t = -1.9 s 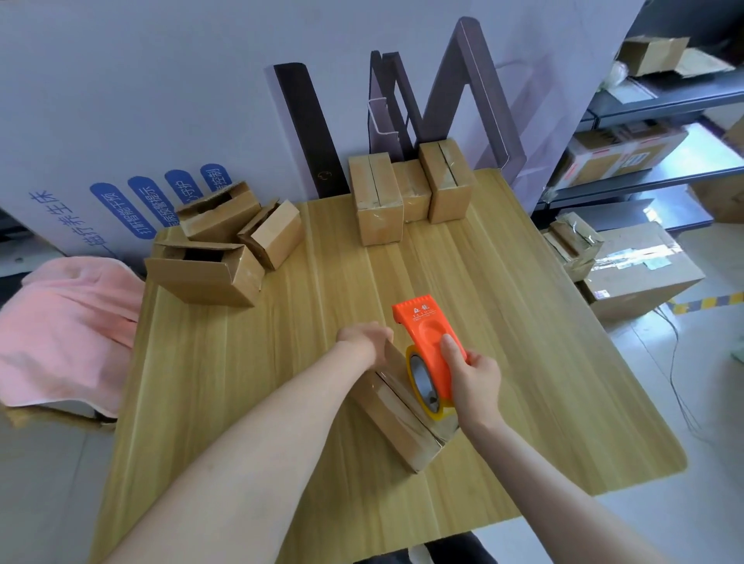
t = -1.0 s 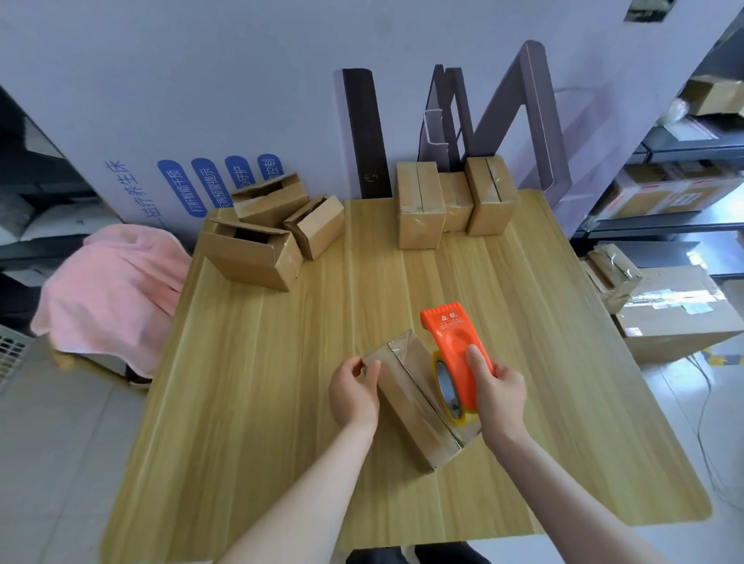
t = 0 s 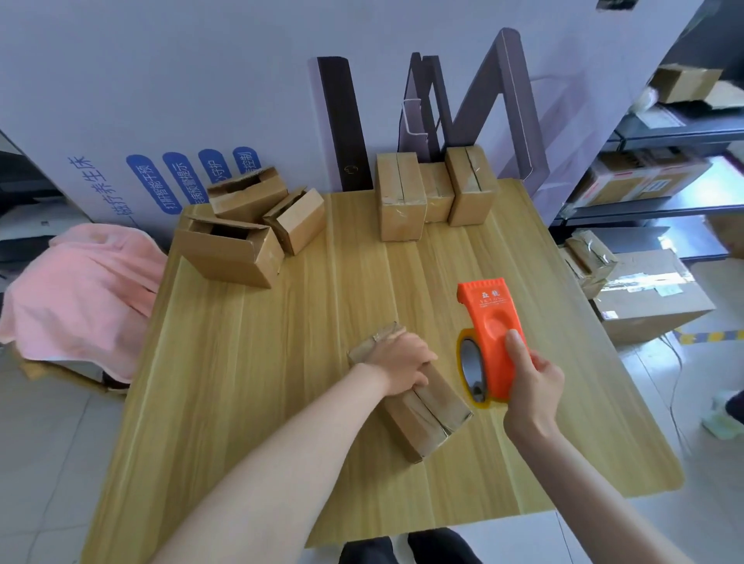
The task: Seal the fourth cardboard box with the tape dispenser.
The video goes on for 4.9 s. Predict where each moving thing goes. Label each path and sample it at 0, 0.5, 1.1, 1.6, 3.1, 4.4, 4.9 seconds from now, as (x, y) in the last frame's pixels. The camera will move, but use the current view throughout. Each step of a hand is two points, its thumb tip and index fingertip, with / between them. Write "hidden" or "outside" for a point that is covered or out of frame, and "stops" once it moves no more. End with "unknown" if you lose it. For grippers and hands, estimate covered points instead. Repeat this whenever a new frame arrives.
orange tape dispenser: (491, 335) (453, 327) (426, 305) (419, 296) (461, 376) (436, 361) (435, 344)
long cardboard box: (412, 393) (366, 407) (354, 414) (354, 414) (358, 405) (376, 399) (398, 391)
left hand: (427, 376)/(434, 353) (347, 375)/(323, 361) (374, 256)/(384, 263) (372, 250)/(374, 258) (358, 327)/(357, 326) (353, 343)/(340, 341) (357, 351)/(331, 345)
right hand: (507, 331)/(514, 370) (468, 328)/(459, 345) (442, 304)/(434, 308) (436, 294)/(427, 307) (466, 369)/(478, 383) (441, 352)/(458, 369) (450, 338)/(451, 376)

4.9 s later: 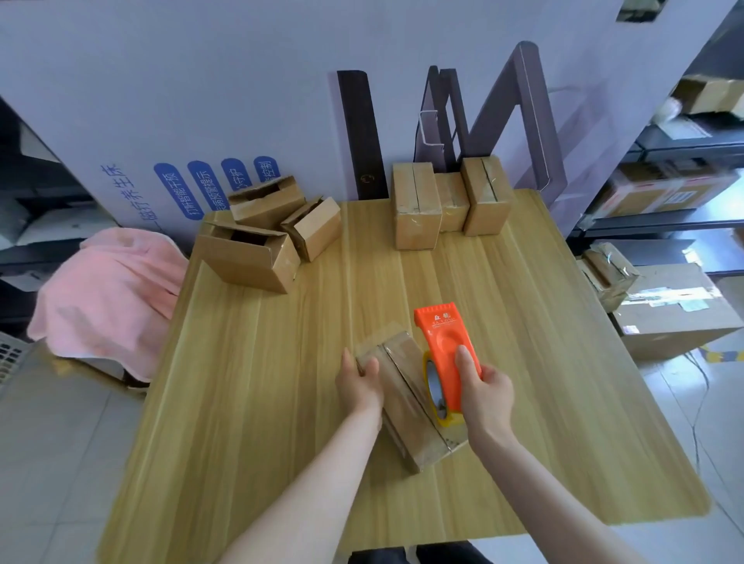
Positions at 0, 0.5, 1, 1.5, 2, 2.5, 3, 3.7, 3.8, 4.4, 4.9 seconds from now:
orange tape dispenser: (448, 354) (454, 354) (459, 353) (460, 354) (457, 355) (443, 352) (470, 344) (459, 271) (454, 267) stops
long cardboard box: (409, 400) (416, 402) (414, 403) (417, 403) (413, 401) (410, 395) (396, 365) (369, 246) (368, 246) (368, 206) (372, 201)
left hand: (369, 358)/(343, 352) (395, 358)/(393, 331) (403, 367)/(402, 341) (402, 364)/(386, 309) (370, 358)/(352, 360) (366, 344)/(365, 336) (390, 380)/(381, 379) (347, 251)/(315, 254) (356, 268)/(331, 278) (354, 222)/(338, 225) (359, 213)/(343, 217)
right hand: (463, 348)/(463, 386) (471, 345)/(468, 382) (477, 345)/(472, 379) (477, 345)/(469, 377) (473, 346)/(470, 379) (456, 342)/(454, 379) (488, 339)/(471, 366) (473, 266)/(461, 289) (467, 261)/(458, 284) (464, 256)/(454, 281) (461, 260)/(452, 279)

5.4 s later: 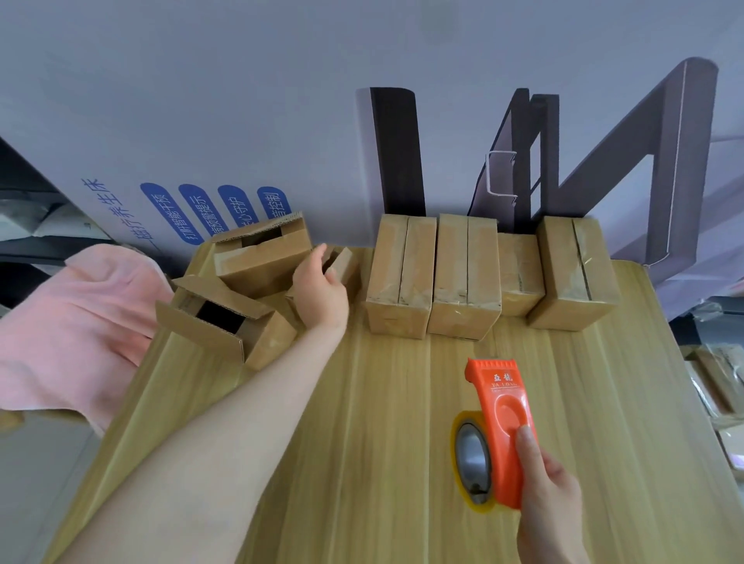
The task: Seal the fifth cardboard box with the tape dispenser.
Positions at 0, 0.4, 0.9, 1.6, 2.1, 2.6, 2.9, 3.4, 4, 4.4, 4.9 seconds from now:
orange tape dispenser: (500, 431) (507, 420) (477, 445) outside outside outside outside outside outside outside outside
small cardboard box: (335, 277) (326, 284) (332, 343) outside outside outside outside outside outside outside outside
left hand: (328, 265)/(318, 242) (337, 298)/(307, 262) (348, 361)/(309, 325) outside/(369, 540) outside outside (194, 484)/(214, 499) (238, 523)/(238, 522) (275, 512)/(270, 517) (289, 523)/(292, 516) (287, 518)/(280, 475)
right hand: (518, 429)/(499, 455) (527, 416)/(506, 435) (502, 446)/(478, 474) outside outside outside outside outside outside outside outside

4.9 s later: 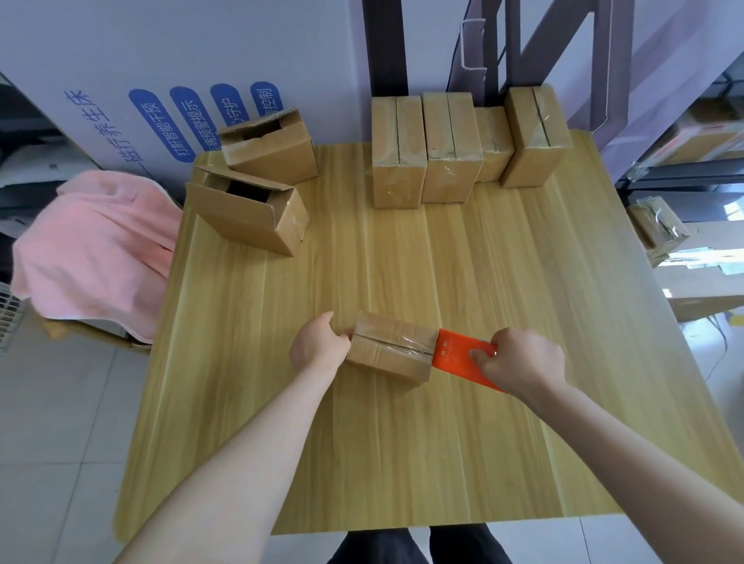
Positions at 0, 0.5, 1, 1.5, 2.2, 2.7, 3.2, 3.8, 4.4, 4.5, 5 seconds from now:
orange tape dispenser: (474, 358) (471, 358) (468, 353) (469, 348) (460, 353) (489, 343) (533, 325) (521, 336) (506, 348) (503, 350) (495, 349)
small cardboard box: (393, 347) (393, 346) (399, 350) (400, 350) (398, 347) (403, 351) (400, 376) stops
left hand: (339, 332)/(325, 309) (362, 327)/(348, 321) (416, 338)/(410, 314) (416, 340)/(410, 313) (415, 339)/(405, 310) (407, 339)/(385, 317) (437, 257)/(455, 275) (460, 286)/(456, 280) (441, 278)/(436, 291) (432, 273)/(436, 294) (391, 256)/(407, 275)
right hand: (477, 345)/(500, 358) (475, 343)/(498, 360) (482, 342)/(491, 347) (472, 329)/(476, 333) (453, 342)/(465, 354) (502, 337)/(510, 357) (559, 333)/(540, 322) (550, 342)/(523, 328) (536, 357)/(519, 343) (531, 359)/(516, 347) (525, 363)/(511, 354)

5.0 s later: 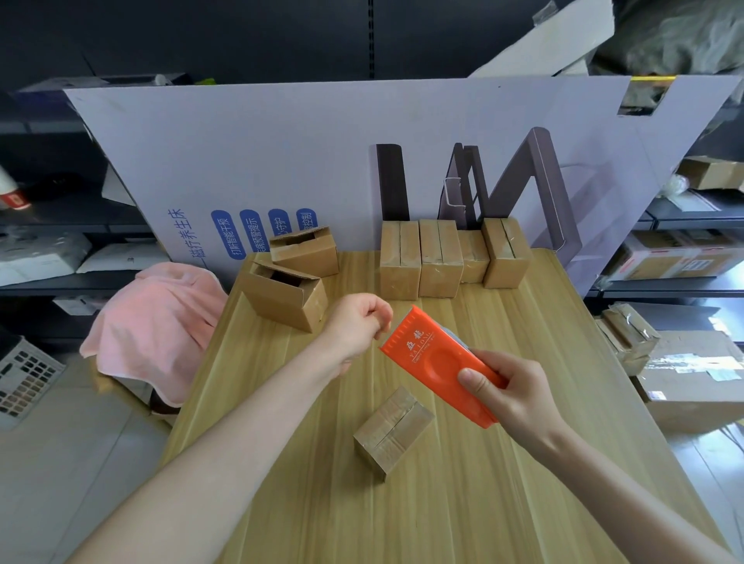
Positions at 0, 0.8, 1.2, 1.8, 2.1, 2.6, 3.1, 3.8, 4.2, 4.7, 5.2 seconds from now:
orange tape dispenser: (443, 365) (503, 428) (504, 453) (461, 441) (458, 434) (452, 408) (470, 410) (460, 393) stops
small cardboard box: (393, 431) (393, 431) (393, 431) (393, 431) (397, 429) (401, 434) (422, 425) stops
left hand: (383, 313)/(392, 323) (357, 332)/(369, 335) (391, 375)/(391, 371) (393, 387)/(400, 384) (389, 384)/(384, 379) (392, 396)/(388, 392) (393, 399)/(393, 408) (411, 395)/(416, 379) (411, 394)/(418, 390) (419, 393)/(422, 379) (397, 400)/(368, 387)
right hand: (460, 372)/(454, 370) (510, 430)/(511, 432) (512, 448)/(518, 461) (467, 433)/(484, 455) (464, 427)/(482, 447) (450, 394)/(460, 408) (476, 401)/(485, 427) (473, 387)/(471, 416) (475, 386)/(476, 417) (472, 387)/(469, 414) (469, 386)/(470, 417)

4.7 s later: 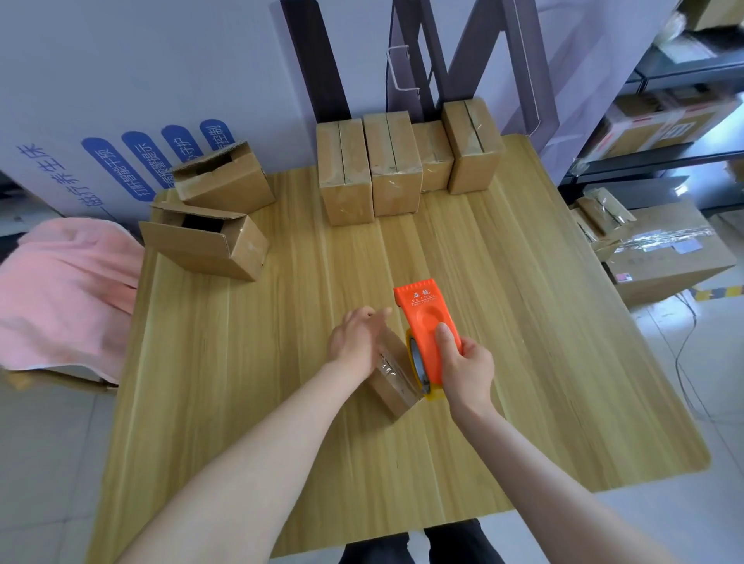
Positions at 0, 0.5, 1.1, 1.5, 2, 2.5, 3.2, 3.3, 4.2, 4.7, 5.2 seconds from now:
orange tape dispenser: (428, 333) (425, 333) (419, 334) (422, 331) (426, 314) (442, 310) (409, 291) (397, 295) (448, 350) (419, 351) (402, 340)
small cardboard box: (392, 371) (385, 371) (383, 375) (385, 373) (387, 373) (357, 376) (346, 384) (346, 384) (346, 384) (349, 374) (352, 373)
left hand: (384, 336)/(386, 318) (360, 347)/(325, 337) (352, 355)/(353, 338) (348, 362)/(338, 358) (348, 372)/(342, 351) (349, 358)/(327, 357) (349, 241)/(346, 244) (338, 241)/(335, 244) (322, 323)/(320, 322) (332, 330)/(332, 330) (342, 339)/(327, 336)
right hand: (442, 326)/(440, 358) (438, 325)/(441, 361) (432, 326)/(429, 356) (436, 323)/(434, 353) (439, 306)/(433, 335) (459, 313)/(447, 327) (432, 294)/(421, 292) (419, 298)/(409, 299) (451, 337)/(467, 349) (424, 341)/(446, 351) (408, 329)/(428, 339)

